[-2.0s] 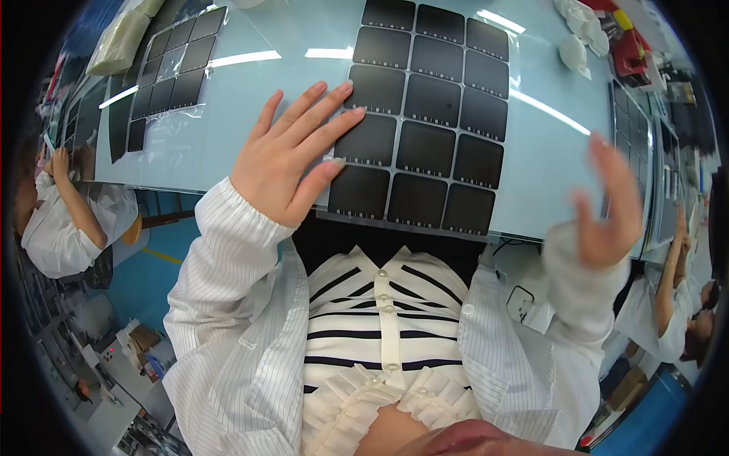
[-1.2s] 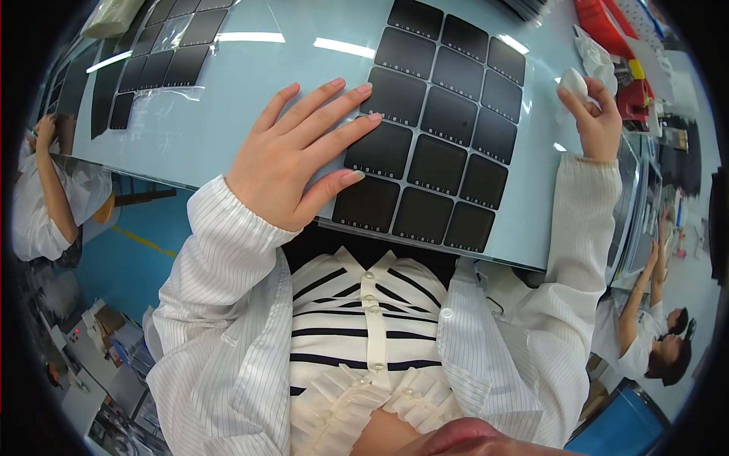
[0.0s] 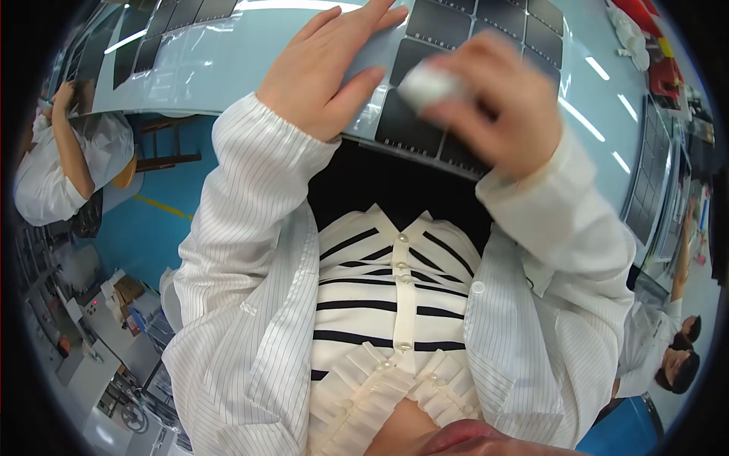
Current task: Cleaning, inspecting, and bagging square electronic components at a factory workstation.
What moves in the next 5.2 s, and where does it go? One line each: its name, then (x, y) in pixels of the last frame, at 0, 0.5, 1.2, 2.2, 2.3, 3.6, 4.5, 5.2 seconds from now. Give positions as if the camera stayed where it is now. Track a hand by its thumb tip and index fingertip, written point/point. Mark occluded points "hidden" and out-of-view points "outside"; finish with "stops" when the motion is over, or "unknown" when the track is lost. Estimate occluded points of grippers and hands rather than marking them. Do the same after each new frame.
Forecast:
crumpled white wiping cloth: (431, 88) (533, 92) (405, 64) (542, 55) (565, 62) (556, 138) (368, 75) (494, 71)
left hand: (371, 73)/outside (373, 68)/outside (353, 55)/outside (353, 55)/outside (353, 55)/outside (360, 57)/outside (350, 62)/outside (336, 61)/outside
right hand: (442, 109)/(444, 68) (514, 80)/(534, 70) (402, 67)/(435, 48) (489, 60)/(503, 48) (523, 52)/(537, 45) (541, 129)/(556, 125) (370, 83)/(396, 67) (466, 65)/(487, 62)

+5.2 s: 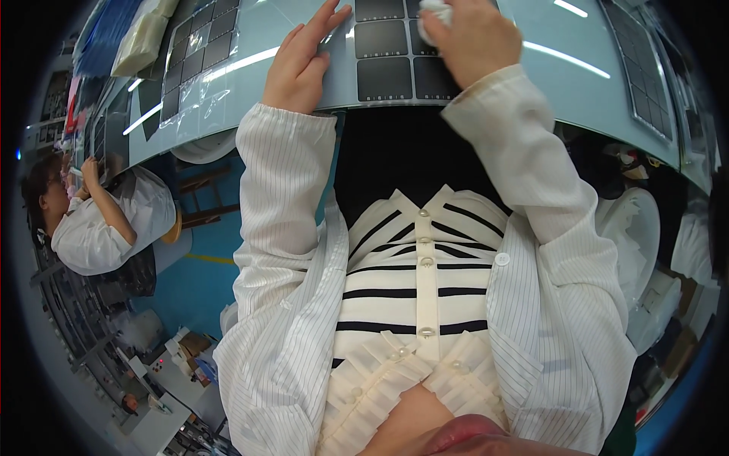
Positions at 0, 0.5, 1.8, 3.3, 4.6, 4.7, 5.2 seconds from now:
crumpled white wiping cloth: (434, 19) (504, 60) outside (396, 74) (351, 41) (349, 72) outside
clear sheet of black square panels: (408, 28) (408, 28) (408, 28) (424, 59) (443, 66) (443, 56) (439, 61)
left hand: (318, 63)/outside (334, 52)/outside (341, 68)/(334, 18) (408, 169)/(423, 181) (390, 150)/(408, 158) (402, 158)/(415, 167) (411, 157)/(419, 168)
right hand: (417, 28)/(434, 19) (485, 56)/(501, 50) (487, 16)/outside (416, 66)/(397, 42) (367, 53)/(355, 33) (370, 69)/(350, 47) outside

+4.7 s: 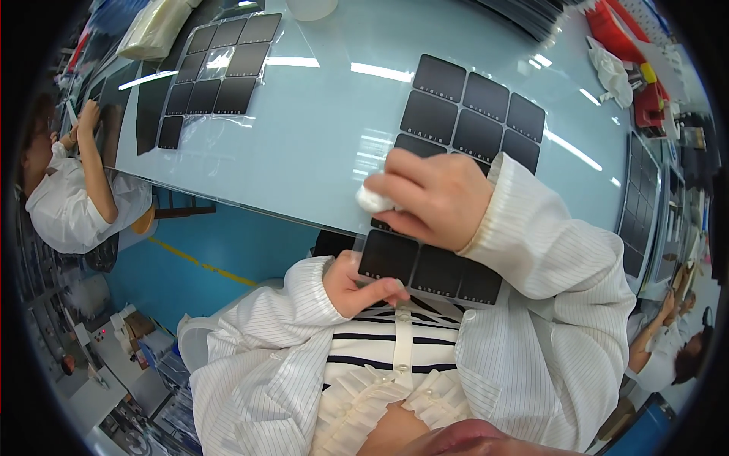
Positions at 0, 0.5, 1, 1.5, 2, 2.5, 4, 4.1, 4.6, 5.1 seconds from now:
crumpled white wiping cloth: (374, 197) (437, 59) (589, 128) (610, 152) stops
clear sheet of black square panels: (461, 171) (454, 174) (463, 168) (466, 175) (539, 195) (632, 204) hidden hidden hidden (640, 208)
left hand: (395, 280)/(403, 285) (402, 278)/(406, 284) (405, 269)/(407, 281) (433, 292)/(431, 299) (437, 329)/(446, 317) (444, 308)/(454, 292) (449, 197)/(455, 187) (450, 199)/(455, 188) (448, 196)/(453, 186) (336, 84)/(454, 89)
right hand: (393, 193)/(382, 166) (431, 72)/(440, 54) (578, 125)/(592, 113) (490, 336)/(485, 317) (595, 285)/(588, 290) (636, 271)/(632, 274) unknown

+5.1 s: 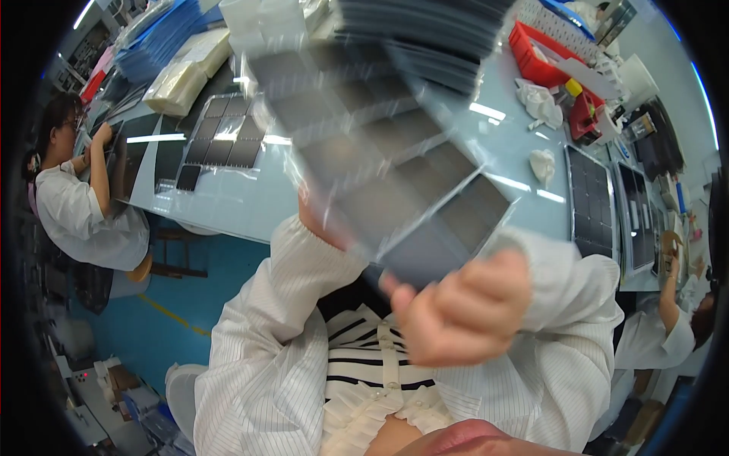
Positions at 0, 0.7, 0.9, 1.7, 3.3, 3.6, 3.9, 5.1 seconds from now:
clear sheet of black square panels: (376, 160) (426, 247) (445, 238) (450, 245) (450, 252) (464, 258) (465, 263) (448, 269)
single black square panel: hidden (368, 200) (400, 191) (414, 196) (408, 210) (428, 223) (421, 230) (414, 229)
left hand: (318, 144)/(393, 139) (345, 191)/(412, 213) (339, 201)/(386, 223) (369, 233)/(372, 228) (365, 243)/(367, 244) (385, 261)/(384, 259) (388, 266)/(385, 269) (391, 245)/(379, 246)
right hand: (417, 274)/(414, 289) (500, 226)/(492, 222) (518, 227)/(515, 223) (528, 238)/(526, 248) (525, 237)/(526, 246) (535, 243)/(535, 249) (537, 246)/(537, 250) (509, 237)/(501, 241)

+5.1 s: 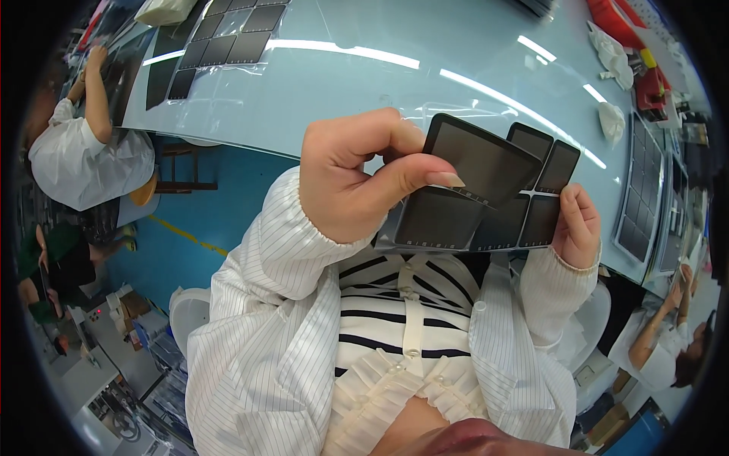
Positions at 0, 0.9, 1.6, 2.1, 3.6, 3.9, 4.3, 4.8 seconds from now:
clear sheet of black square panels: (503, 217) (476, 192) (485, 175) (452, 170) (461, 179) (477, 169) (491, 174) (481, 179)
single black square panel: (482, 158) (391, 98) (337, 127) (291, 121) (303, 120) (310, 118) (329, 147) (322, 143)
left hand: (445, 174)/(426, 173) (411, 118)/(415, 39) (387, 113)/(395, 113) (338, 105)/(339, 90) (354, 118)/(327, 39) (363, 112)/(357, 52) (387, 155)/(387, 128) (377, 151)/(377, 122)
right hand: (569, 193)/(559, 194) (580, 199)/(572, 195) (583, 192)/(572, 196) (543, 201)/(552, 210) (560, 201)/(553, 200) (578, 190)/(577, 178) (619, 177)/(618, 151) (616, 184)/(624, 144)

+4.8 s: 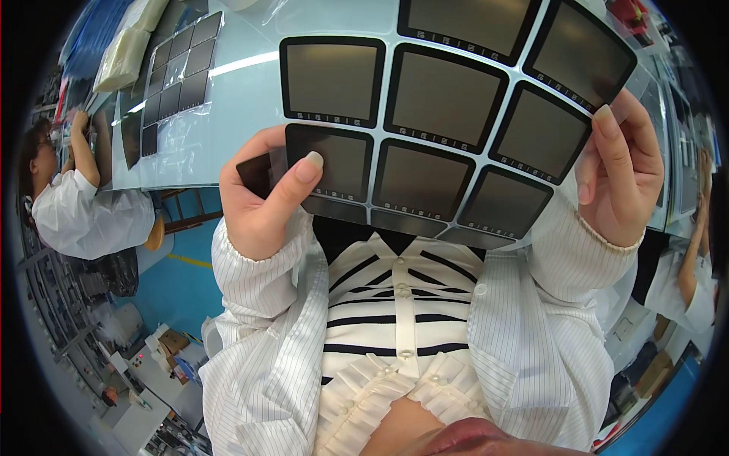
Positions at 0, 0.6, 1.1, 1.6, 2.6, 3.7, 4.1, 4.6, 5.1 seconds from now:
clear sheet of black square panels: (427, 165) (461, 179) (486, 187) (519, 167) (496, 138) (504, 182) (486, 181) (501, 149) (495, 128)
single black square panel: (257, 173) (284, 193) (318, 206) (325, 211) (314, 207) (338, 222) (337, 229) (324, 193) (249, 155)
single black square panel: (330, 162) (363, 181) (400, 192) (434, 136) (403, 111) (420, 188) (425, 234) (426, 139) (406, 104)
left hand: (310, 164)/(310, 132) (347, 191)/(351, 162) (388, 210)/(393, 178) (397, 224)/(405, 186) (378, 215)/(392, 193) (408, 237)/(411, 205) (405, 263)/(412, 241) (408, 203)/(395, 179) (318, 138)/(276, 82)
right hand: (608, 130)/(606, 78) (615, 137)/(615, 97) (627, 142)/(627, 106) (647, 122)/(642, 90) (660, 105)/(652, 65) (631, 97)/(625, 64) (525, 65)/(510, 53) (569, 56)/(557, 42) (617, 79)/(610, 55)

